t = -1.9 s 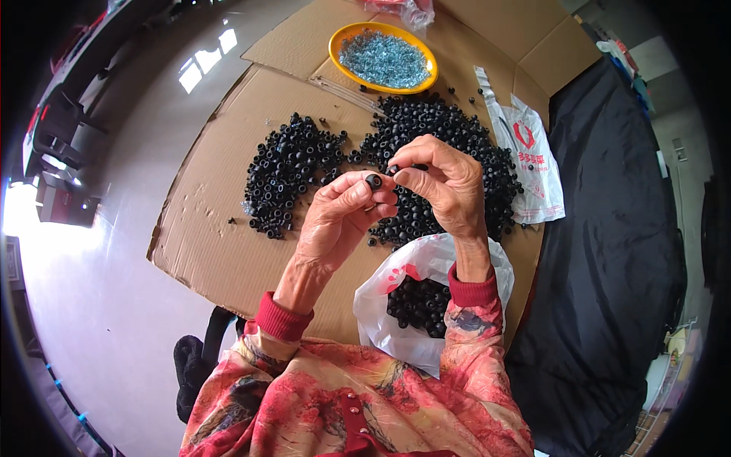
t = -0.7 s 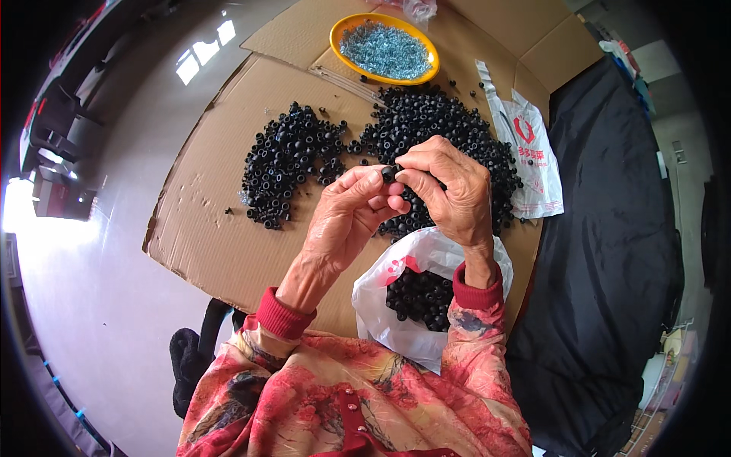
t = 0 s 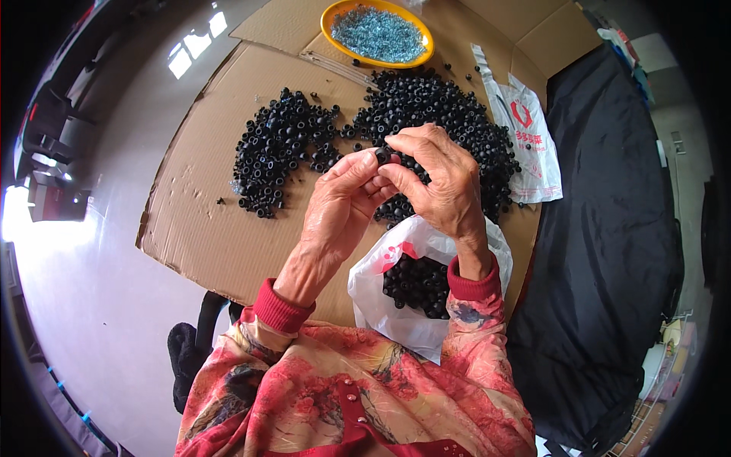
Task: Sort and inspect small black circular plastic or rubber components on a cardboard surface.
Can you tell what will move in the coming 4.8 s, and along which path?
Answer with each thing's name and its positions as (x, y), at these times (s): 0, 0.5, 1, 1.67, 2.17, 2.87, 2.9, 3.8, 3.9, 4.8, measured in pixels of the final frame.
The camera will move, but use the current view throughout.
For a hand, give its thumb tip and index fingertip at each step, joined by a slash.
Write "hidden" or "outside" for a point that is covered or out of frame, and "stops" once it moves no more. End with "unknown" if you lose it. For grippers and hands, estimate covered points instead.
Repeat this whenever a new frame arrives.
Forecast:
black hollow round cap: hidden hidden hidden hidden (361, 158) (311, 133) (310, 133) (348, 150) (353, 152) (321, 139)
left hand: (365, 154)/(377, 153) (358, 155)/(372, 155) (364, 155)/(378, 154) (319, 138)/(327, 137) (338, 149)/(347, 150) (296, 135)/(316, 133) (296, 135)/(316, 133) (335, 152)/(355, 147) (341, 153)/(359, 149) (313, 142)/(331, 141)
right hand: (390, 168)/(394, 142) (383, 162)/(383, 143) (401, 174)/(408, 161) (375, 178)/(375, 173) (369, 164)/(368, 154) (348, 172)/(350, 167) (347, 173)/(349, 168) (365, 150)/(360, 145) (365, 152)/(360, 145) (330, 143)/(328, 130)

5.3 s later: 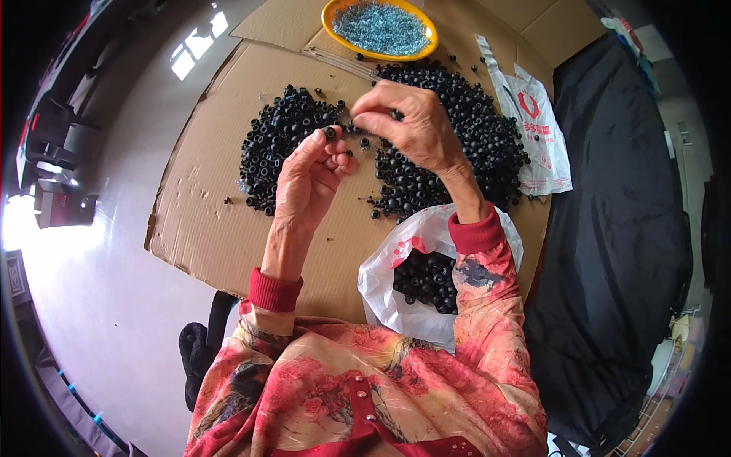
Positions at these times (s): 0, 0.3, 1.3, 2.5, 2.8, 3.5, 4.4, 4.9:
black hollow round cap: (329, 134) (331, 134) (350, 138) (375, 139) (377, 138) (378, 145) stops
left hand: (315, 135)/(335, 131) (314, 133)/(338, 132) (333, 136)/(355, 139) (357, 141)/(374, 136) (358, 140)/(375, 138) (362, 146)/(377, 145) unknown
right hand: (361, 121)/(359, 119) (385, 147)/(383, 152) (395, 132)/(390, 131) (388, 133)/(387, 128) (389, 135)/(389, 130) (391, 137)/(393, 135) (388, 156)/(393, 135) (387, 154)/(391, 136)

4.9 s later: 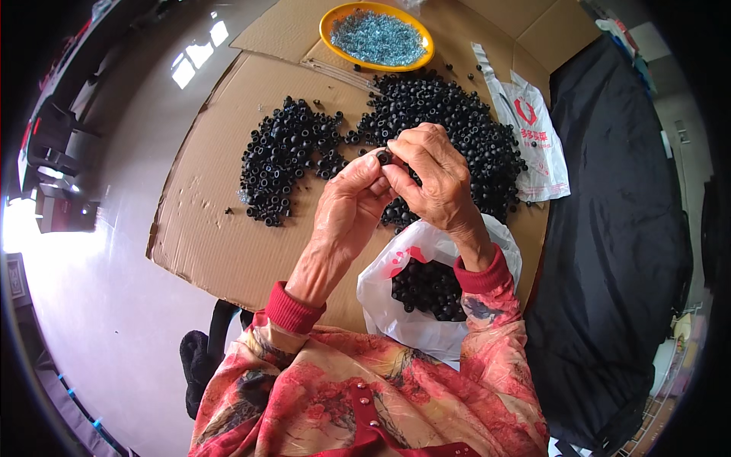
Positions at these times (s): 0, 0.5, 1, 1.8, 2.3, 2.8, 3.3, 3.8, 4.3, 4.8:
black hollow round cap: (384, 158) (391, 162) (429, 260) hidden hidden hidden hidden hidden hidden hidden
black hollow round cap: hidden hidden hidden (369, 173) (382, 165) (385, 171) (384, 176) (382, 183) (388, 167) (380, 179)
left hand: (368, 159)/(385, 153) (376, 163)/(396, 156) (331, 153)/(340, 148) (345, 180)/(351, 178) (367, 172)/(381, 171) (375, 173)/(384, 172) (376, 178)/(381, 178) (371, 179)/(375, 184) (361, 198)/(353, 194) (380, 189)/(379, 167)
right hand: (391, 165)/(394, 148) (397, 168)/(399, 154) (440, 258)/(439, 245) (370, 175)/(365, 168) (389, 164)/(378, 155) (391, 178)/(387, 161) (394, 178)/(391, 168) (389, 183)/(384, 173) (394, 170)/(388, 160) (385, 178)/(376, 144)

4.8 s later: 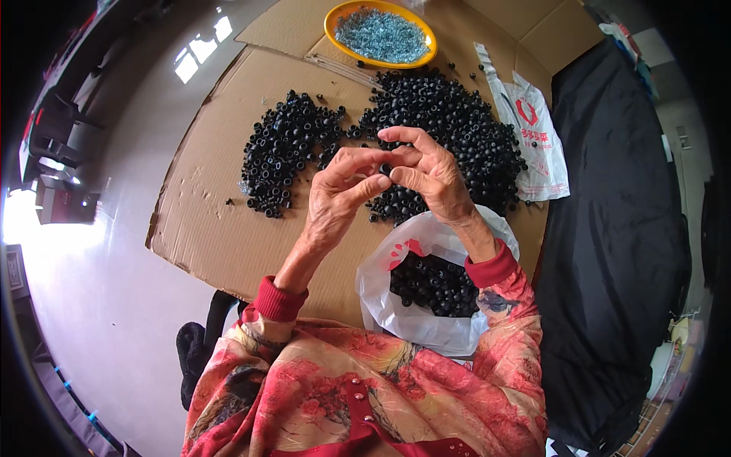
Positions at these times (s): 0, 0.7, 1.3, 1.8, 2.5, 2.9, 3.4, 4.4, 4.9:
black hollow round cap: (386, 170) (367, 133) (334, 146) (354, 154) (363, 161) (331, 139) (318, 136) (359, 155) (364, 158)
left hand: (386, 179)/(386, 159) (356, 134)/(367, 128) (319, 149)/(335, 143) (345, 156)/(358, 147) (358, 166)/(366, 154) (321, 144)/(333, 134) (306, 141)/(321, 131) (348, 155)/(365, 147) (351, 158)/(367, 149)
right hand: (392, 170)/(384, 137) (373, 143)/(361, 125) (378, 159)/(379, 163) (374, 147)/(371, 142) (372, 159)/(369, 153) (377, 127)/(372, 122) (385, 147)/(388, 149) (384, 160)/(387, 148) (380, 160)/(381, 150)

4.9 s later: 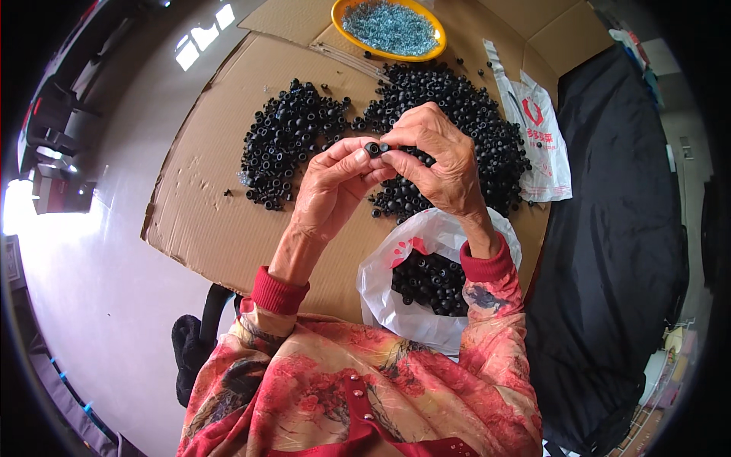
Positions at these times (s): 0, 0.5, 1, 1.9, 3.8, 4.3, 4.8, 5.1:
black hollow round cap: (372, 150) (374, 150) (380, 150) (387, 150) (395, 150) (397, 150) (401, 157) (420, 168)
small black plug: (384, 149) (392, 145) (402, 143) (396, 145) hidden hidden hidden hidden
left hand: (359, 149)/(376, 141) (360, 149)/(377, 142) (367, 150)/(382, 143) (373, 153)/(386, 144) (375, 149)/(388, 150) (379, 152)/(393, 150) (382, 154)/(396, 153) (358, 140)/(371, 135)
right hand: (388, 152)/(391, 142) (396, 152)/(393, 139) (404, 149)/(402, 137) (402, 149)/(394, 135) (406, 164)/(410, 135) (405, 160)/(409, 138) (406, 165)/(407, 145) (425, 180)/(428, 162)

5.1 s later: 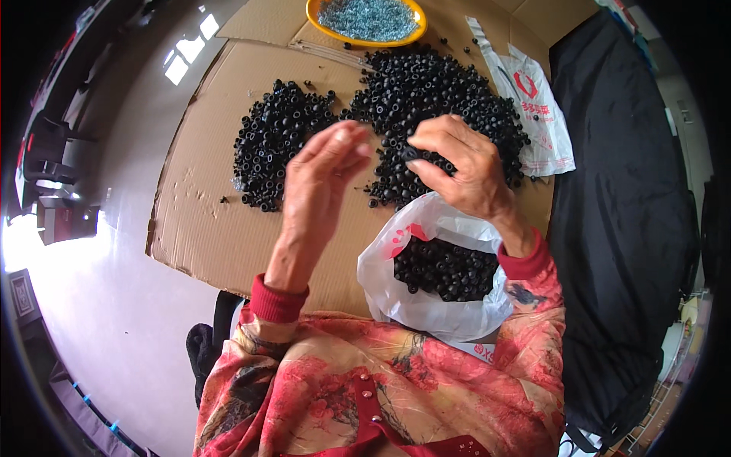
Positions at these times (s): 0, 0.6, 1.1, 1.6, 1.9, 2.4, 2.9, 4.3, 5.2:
black hollow round cap: hidden hidden hidden hidden hidden hidden (363, 155) (369, 182) (344, 139)
left hand: (343, 133)/(357, 127) (383, 215)/(388, 192) (343, 199)/(346, 181) (345, 215)/(343, 199) (355, 221)/(354, 205) (359, 212)/(358, 193) (344, 201)/(341, 189) (354, 183)/(367, 182) (332, 141)/(347, 134)
right hand: (417, 166)/(417, 147) (405, 175)/(405, 169) (396, 152)/(390, 153) (388, 148)/(382, 146) (376, 129)/(372, 129) (377, 159)/(375, 153) (369, 157)/(365, 151) (382, 150)/(382, 140) (363, 138)/(369, 135)

